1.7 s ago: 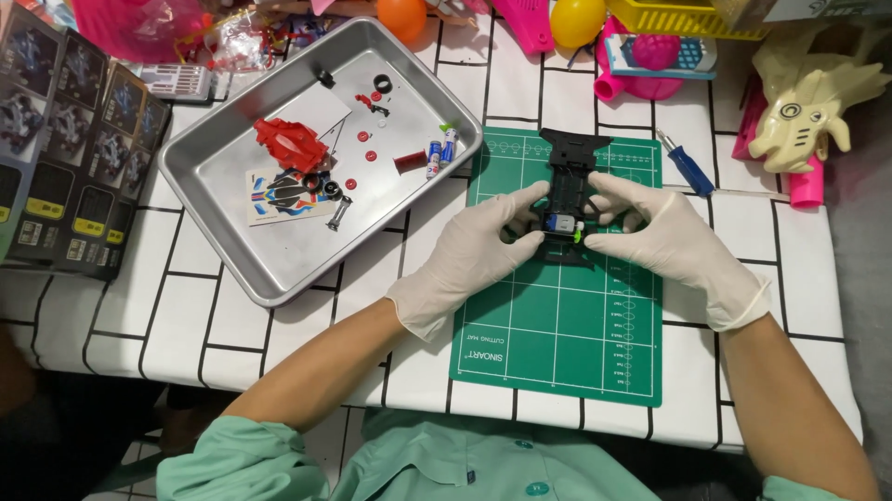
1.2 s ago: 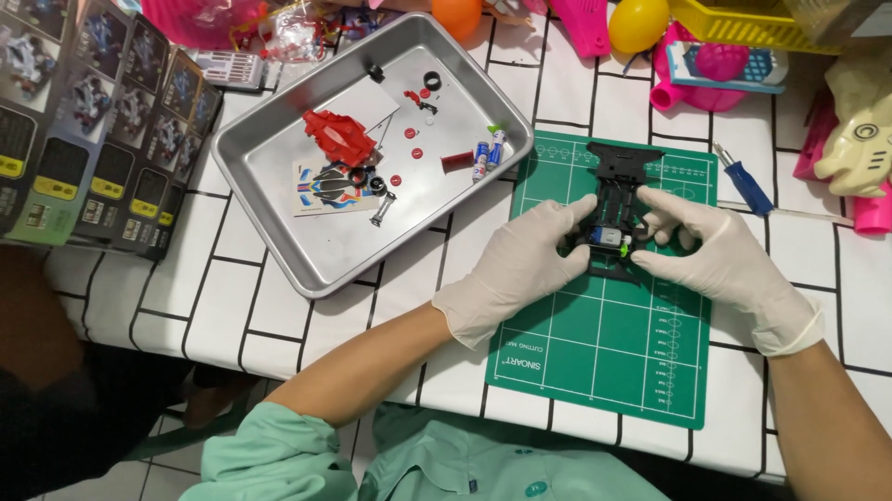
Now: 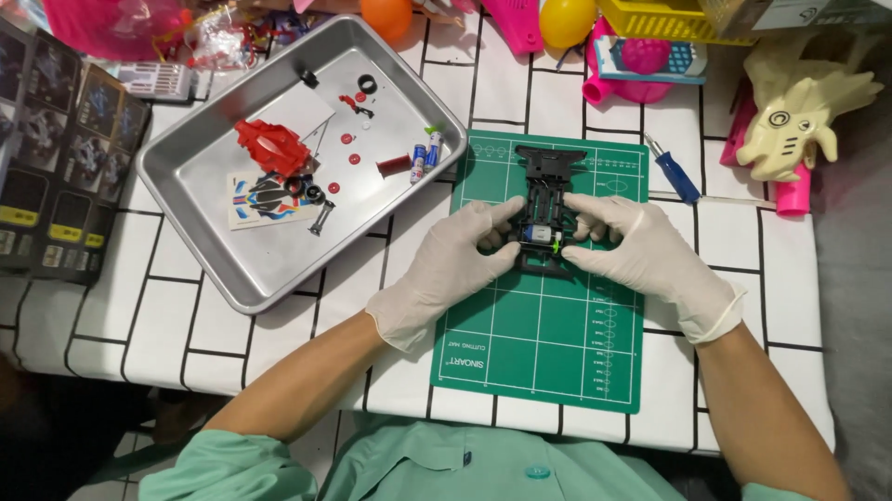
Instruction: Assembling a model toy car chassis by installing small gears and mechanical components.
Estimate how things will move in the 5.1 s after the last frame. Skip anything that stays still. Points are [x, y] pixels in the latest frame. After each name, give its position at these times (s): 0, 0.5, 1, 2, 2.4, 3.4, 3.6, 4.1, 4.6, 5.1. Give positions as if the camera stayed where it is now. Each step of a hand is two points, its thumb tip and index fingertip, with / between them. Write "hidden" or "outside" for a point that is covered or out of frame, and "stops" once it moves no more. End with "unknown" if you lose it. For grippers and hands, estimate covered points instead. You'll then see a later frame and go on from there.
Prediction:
thin metal axle: [319, 141] [319, 141] hidden hidden [547, 230] [578, 210] [583, 218] [591, 216] [606, 209] [569, 222]
small black wheel hub: [314, 195] [314, 195] [314, 195] [314, 195] [314, 195] [314, 191] [314, 190] [386, 163] [505, 204] [510, 206]
left hand: [512, 251]/[517, 200] [519, 248]/[521, 204] [281, 153]/[296, 141] [448, 162]/[461, 157] [557, 239]/[563, 222] [323, 189]/[316, 168] [291, 211]/[332, 203] [384, 178]/[396, 148] [503, 208]/[520, 188] [512, 203]/[525, 177]
right hand: [569, 257]/[566, 201] [569, 256]/[561, 204] [581, 239]/[570, 203] [590, 219]/[586, 189] [549, 260]/[550, 215] [584, 234]/[579, 203] [586, 233]/[576, 198] [590, 233]/[573, 213] [602, 228]/[593, 223] [596, 227]/[568, 233]

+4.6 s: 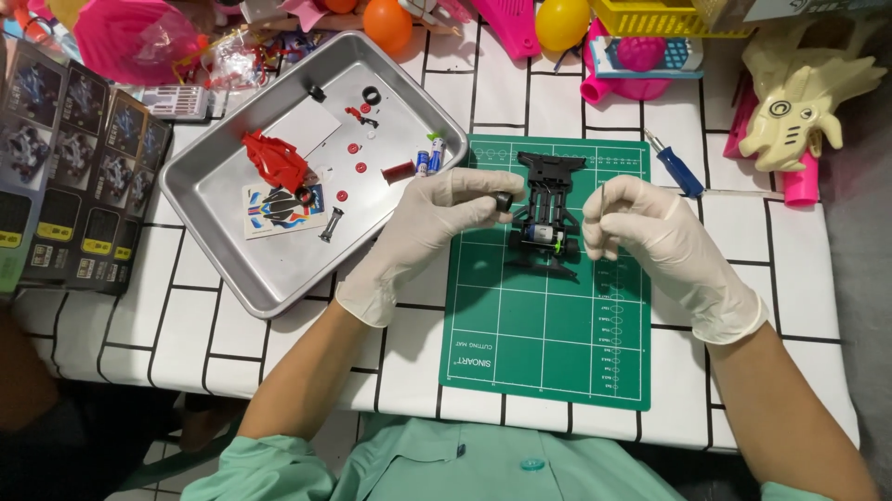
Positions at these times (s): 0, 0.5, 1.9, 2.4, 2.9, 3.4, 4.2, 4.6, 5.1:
thin metal axle: [602, 203] [567, 218] [546, 237] [546, 243] hidden hidden hidden hidden hidden
small black wheel hub: [502, 202] [507, 204] [529, 232] [530, 243] [530, 249] [528, 248] [530, 246] stops
left hand: [499, 205]/[516, 186] [509, 201]/[522, 175] [536, 243]/[542, 210] [539, 252]/[548, 217] [536, 251]/[554, 226] [539, 254]/[556, 231] [537, 251]/[550, 218] [541, 257]/[542, 216] [540, 251]/[546, 210]
right hand: [601, 223]/[591, 218] [595, 222]/[567, 229] [555, 244]/[539, 239] [563, 253]/[545, 268] [566, 254]/[551, 269] [560, 257]/[540, 258] [560, 253]/[541, 257] [564, 244]/[539, 237] [560, 248]/[541, 239]

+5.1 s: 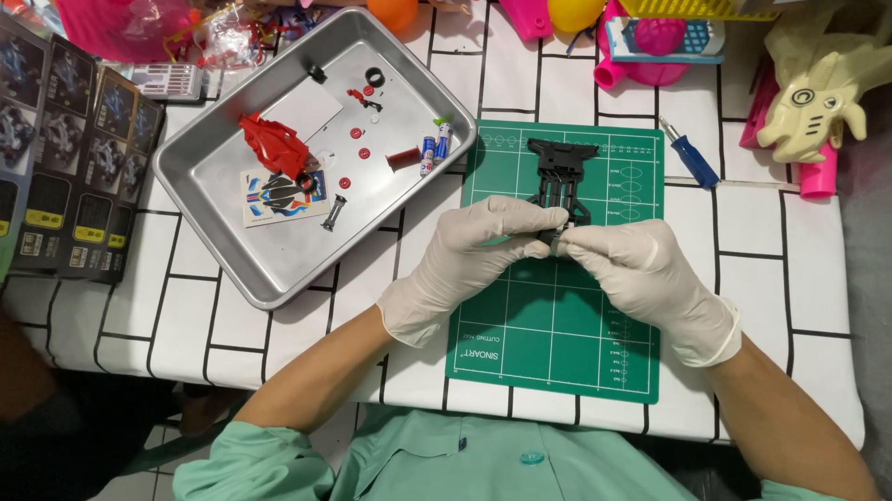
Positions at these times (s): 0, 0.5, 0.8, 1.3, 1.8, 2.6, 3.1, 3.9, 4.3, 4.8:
left hand: [554, 246]/[562, 203] [549, 242]/[561, 204] [553, 251]/[554, 211] [555, 249]/[557, 209] [551, 253]/[566, 220] [548, 261]/[545, 227] [543, 256]/[553, 214] [547, 250]/[561, 224] [542, 248]/[561, 214] [541, 249]/[564, 203]
right hand: [573, 241]/[554, 232] [567, 247]/[546, 248] [572, 246]/[554, 238] [571, 247]/[554, 238] [561, 247]/[545, 246] [576, 236]/[545, 227] [575, 234]/[543, 226] [589, 235]/[557, 234] [595, 233]/[559, 235] [586, 237]/[553, 244]

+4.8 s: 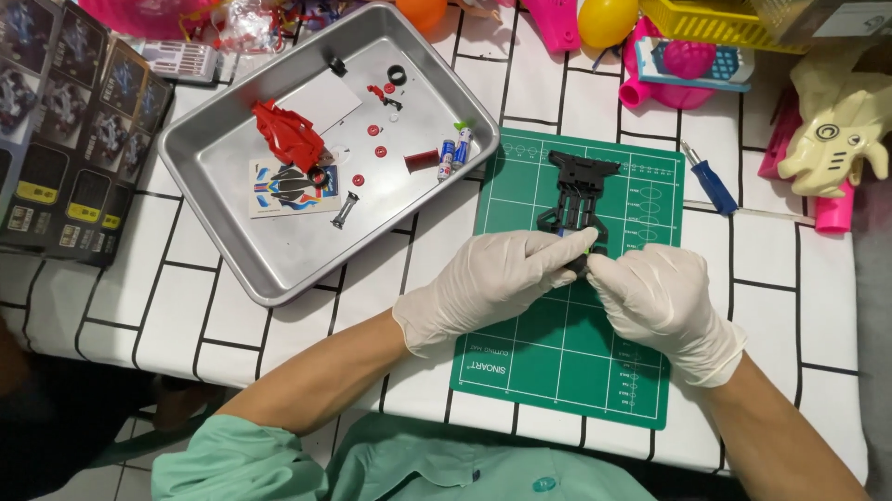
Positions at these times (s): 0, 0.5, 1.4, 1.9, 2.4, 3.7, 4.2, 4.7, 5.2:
small black wheel hub: [577, 263] [582, 272] [573, 284] [572, 283] [568, 268] hidden [585, 255] [580, 260] hidden
left hand: [565, 265]/[594, 220] [573, 277]/[595, 231] [560, 288]/[584, 244] [563, 284]/[580, 244] [564, 267]/[583, 264] [583, 241]/[605, 237] [581, 269]/[591, 229] [573, 249]/[597, 237] [583, 238]/[601, 243]
right hand: [611, 256]/[576, 260] [607, 262]/[584, 275] [602, 270]/[576, 289] [598, 271]/[575, 287] [587, 258]/[569, 269] [613, 255]/[588, 257] [627, 252]/[583, 246] [595, 257]/[582, 257] [588, 256]/[583, 261]

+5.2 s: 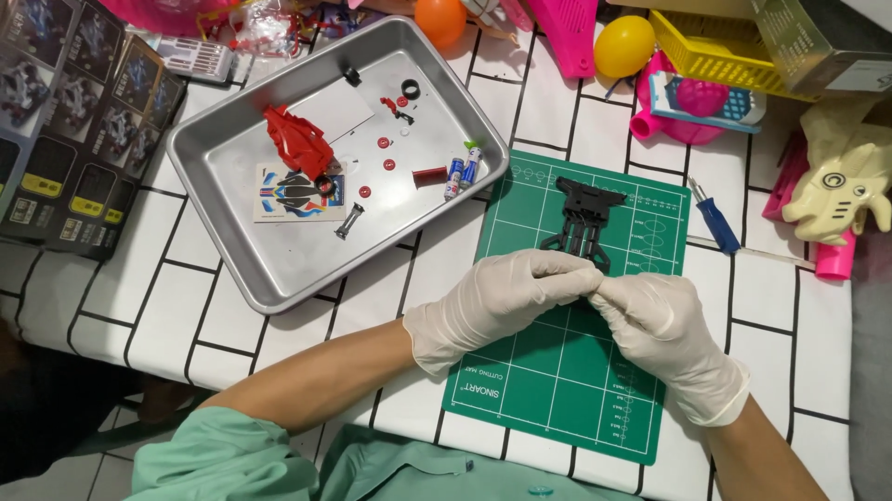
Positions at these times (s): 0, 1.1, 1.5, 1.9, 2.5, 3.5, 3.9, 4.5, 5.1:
small black wheel hub: hidden [587, 268] [593, 275] [623, 253] [621, 257] [576, 258] [575, 255] [571, 266] [573, 265]
black rubber tire: [410, 89] [410, 89] [410, 89] [410, 89] [414, 76] [562, 251] [565, 252] [565, 265] [568, 265]
left hand: [589, 273]/[606, 278] [574, 280]/[601, 253] [583, 286]/[609, 255] [409, 83]/[412, 43] [402, 86]/[419, 70] [564, 259]/[569, 221] [567, 263]/[570, 223] [565, 274]/[573, 233] [565, 278]/[574, 233]
right hand: [591, 287]/[586, 292] [597, 266]/[596, 271] [600, 275]/[600, 276] [632, 253]/[633, 255] [635, 258]/[630, 258] [581, 259]/[577, 257] [581, 254]/[575, 254] [583, 274]/[571, 272] [578, 269]/[566, 264]

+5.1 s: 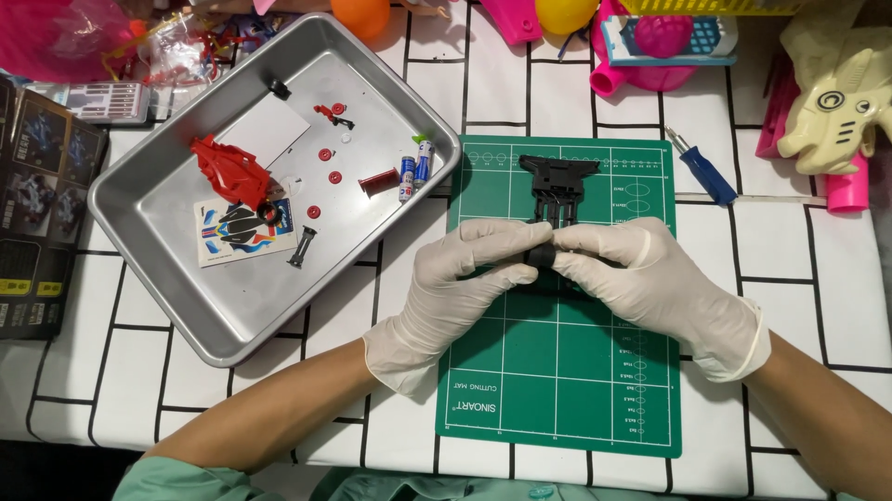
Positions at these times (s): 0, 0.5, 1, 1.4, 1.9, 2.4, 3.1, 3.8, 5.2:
small black wheel hub: [545, 256] [542, 262] [539, 266] [539, 270] [540, 258] [537, 266] [538, 270] stops
black rubber tire: [539, 256] [540, 262] [538, 266] [538, 270] [537, 258] [534, 266] [537, 270] stops
left hand: [537, 274]/[536, 221] [544, 273]/[543, 225] [540, 277]/[541, 228] [538, 284]/[536, 240] [540, 272]/[535, 224] [537, 282]/[531, 233] [537, 278]/[541, 234] [541, 278]/[541, 234] [543, 287]/[544, 243]
right hand: [554, 258]/[539, 254] [554, 259]/[539, 271] [562, 260]/[542, 273] [560, 268]/[537, 264] [560, 254]/[543, 263] [557, 261]/[540, 270] [557, 273]/[543, 276] [554, 271]/[543, 278] [552, 274]/[539, 287]

